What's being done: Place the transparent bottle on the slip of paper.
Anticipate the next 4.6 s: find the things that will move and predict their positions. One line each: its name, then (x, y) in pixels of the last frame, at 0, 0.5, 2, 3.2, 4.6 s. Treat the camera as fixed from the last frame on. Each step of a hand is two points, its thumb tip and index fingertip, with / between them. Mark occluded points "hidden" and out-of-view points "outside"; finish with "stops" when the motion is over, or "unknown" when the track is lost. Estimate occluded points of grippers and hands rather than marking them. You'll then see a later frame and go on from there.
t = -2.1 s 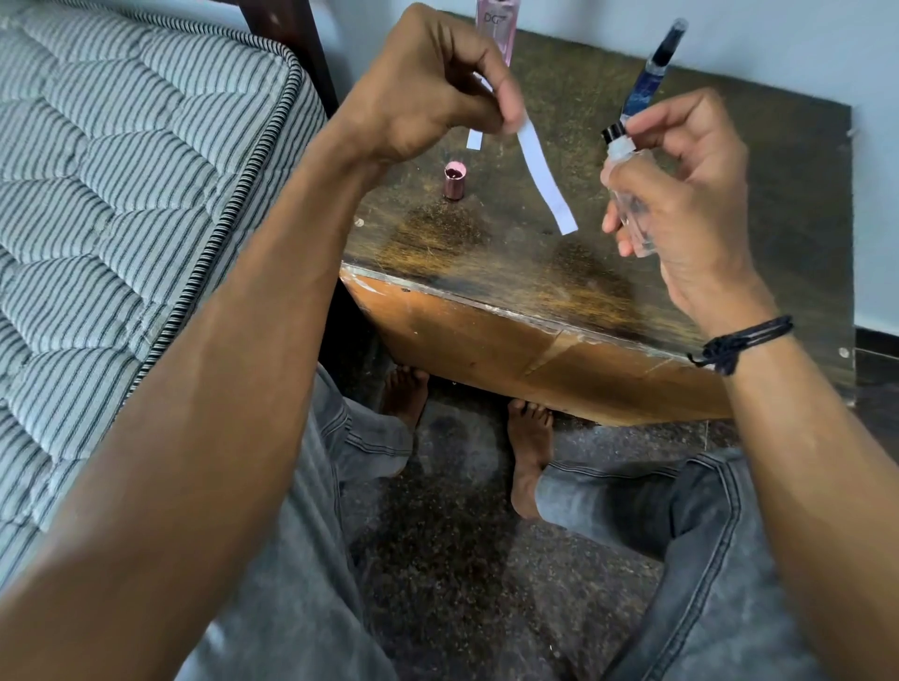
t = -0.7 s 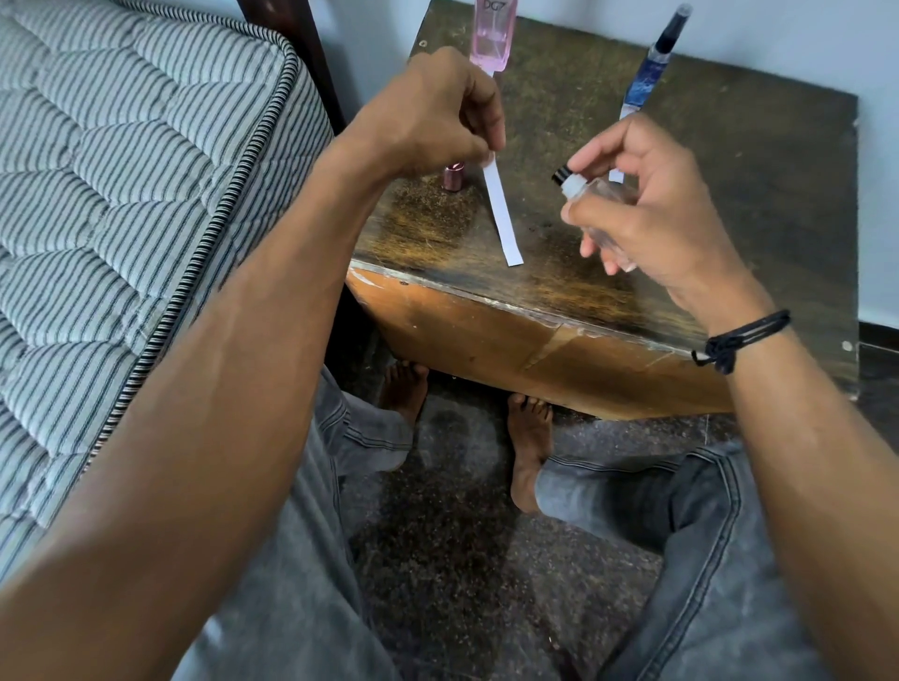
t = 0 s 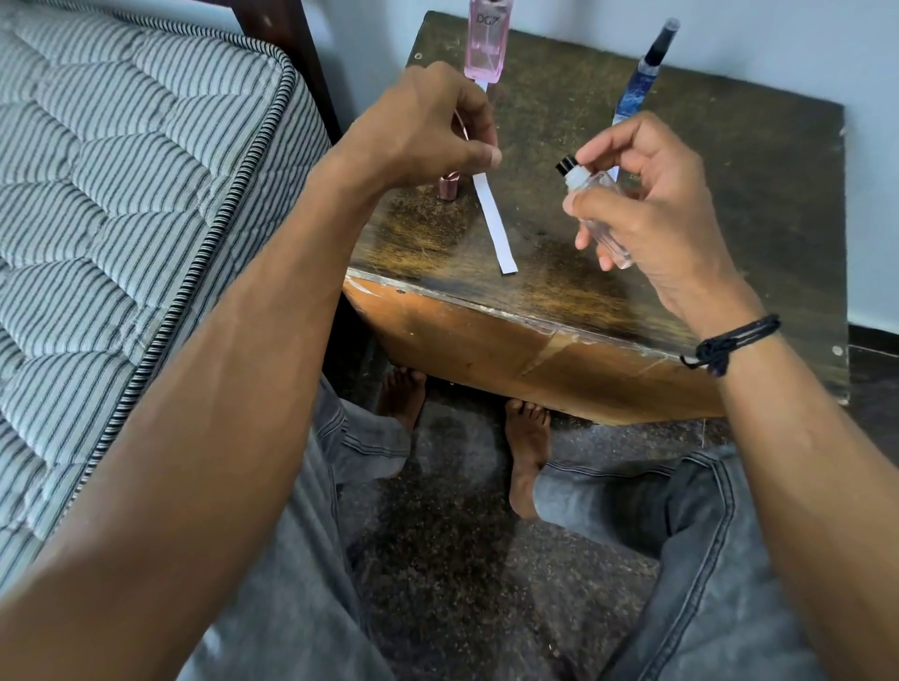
clear glass perfume bottle: (598, 215) (597, 212) (582, 221) (598, 208) (434, 114)
metallic pink bottle cap: (448, 187) (450, 174) (550, 177) (579, 138) (439, 53)
left hand: (498, 156)/(485, 154) (451, 201)/(471, 179) (540, 191)/(540, 166) (574, 166)/(573, 122) (441, 151)/(437, 119)
right hand: (563, 199)/(584, 165) (561, 198)/(583, 164) (540, 223)/(574, 156) (563, 187)/(628, 133) (570, 149)/(570, 151)

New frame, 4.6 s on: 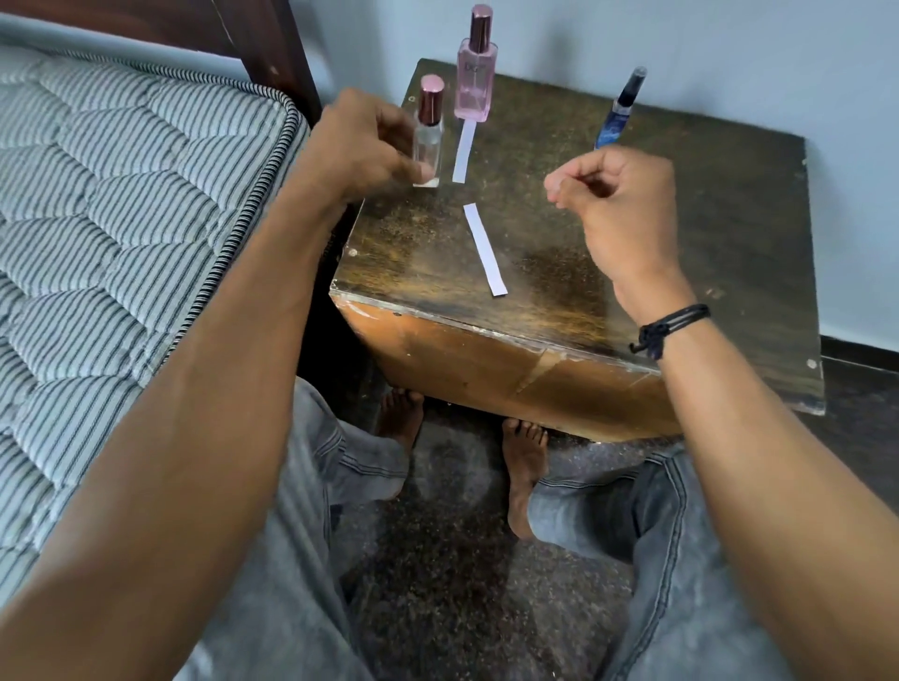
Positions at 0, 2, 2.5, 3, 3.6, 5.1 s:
clear glass perfume bottle: (427, 152) (413, 171) stops
metallic pink bottle cap: (430, 100) (412, 123) stops
white paper strip: (485, 250) (535, 221) (695, 196) (723, 220) (740, 207) (746, 205)
right hand: (552, 182)/(552, 184) (566, 167)/(560, 163) (751, 141)/(742, 140) (753, 177)/(750, 176) (752, 170)/(745, 167) (761, 160)/(748, 161)

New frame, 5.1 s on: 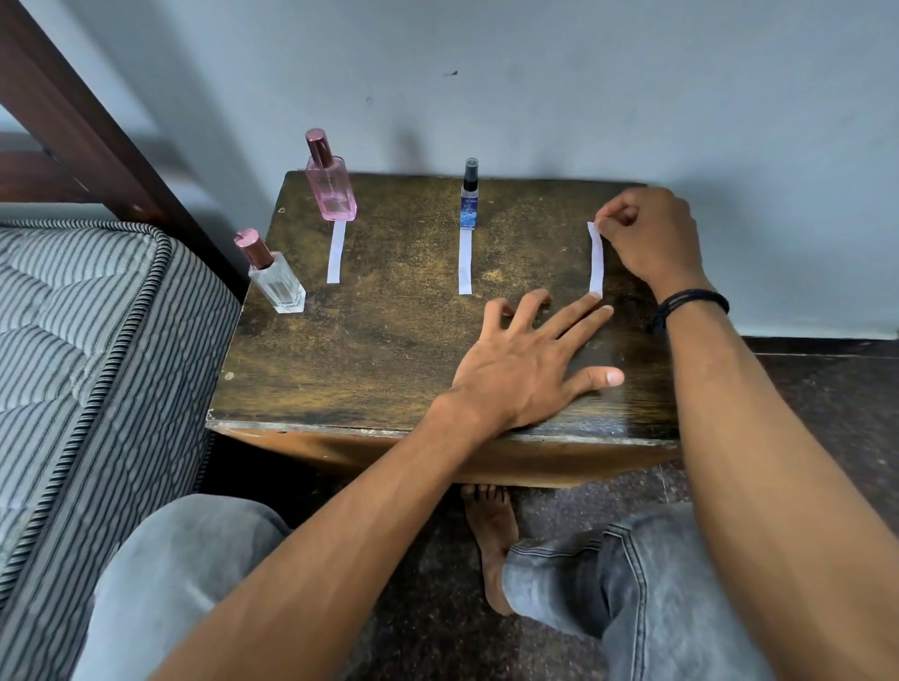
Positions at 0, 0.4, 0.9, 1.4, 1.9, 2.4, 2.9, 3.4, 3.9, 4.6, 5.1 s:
clear glass perfume bottle: (278, 284) (278, 284) (278, 284) (278, 284) (278, 284) (278, 284) (278, 284) (286, 284) (359, 273) (543, 267) (607, 209)
metallic pink bottle cap: (253, 248) (253, 248) (253, 248) (253, 248) (253, 248) (253, 248) (253, 248) (261, 250) (345, 237) (554, 224) (629, 165)
left hand: (614, 367)/(602, 298) (609, 357)/(594, 305) (603, 353)/(587, 313) (605, 356)/(589, 312) (470, 285)/(475, 278) (161, 264)/(176, 233) (228, 279)/(258, 258) (252, 284)/(287, 279) (326, 266)/(358, 256) (521, 275)/(532, 251) (575, 239)/(591, 196)
right hand: (608, 213)/(599, 214) (605, 215)/(600, 219) (611, 214)/(606, 218) (620, 212)/(603, 216) (576, 196)/(560, 206) (379, 294)/(376, 267) (304, 298)/(322, 248) (302, 299)/(300, 273) (368, 282)/(373, 261) (549, 277)/(551, 261) (612, 218)/(615, 198)

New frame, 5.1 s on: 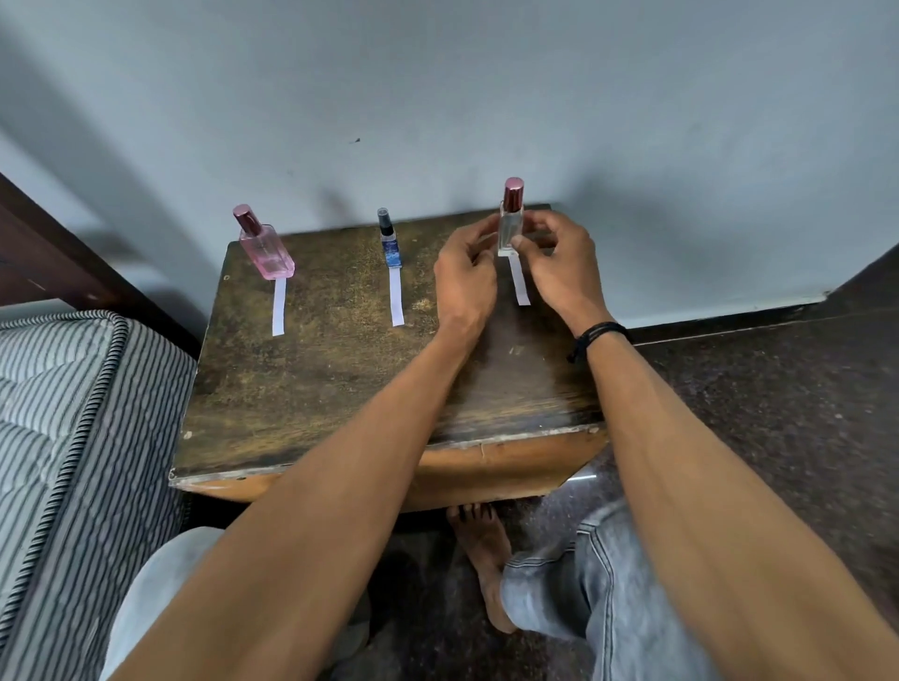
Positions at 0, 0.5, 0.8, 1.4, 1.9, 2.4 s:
left hand: (486, 261)/(493, 223) (493, 261)/(495, 224) (493, 262)/(496, 223) (507, 278)/(483, 230) (517, 305)/(476, 230) (519, 305)/(477, 227)

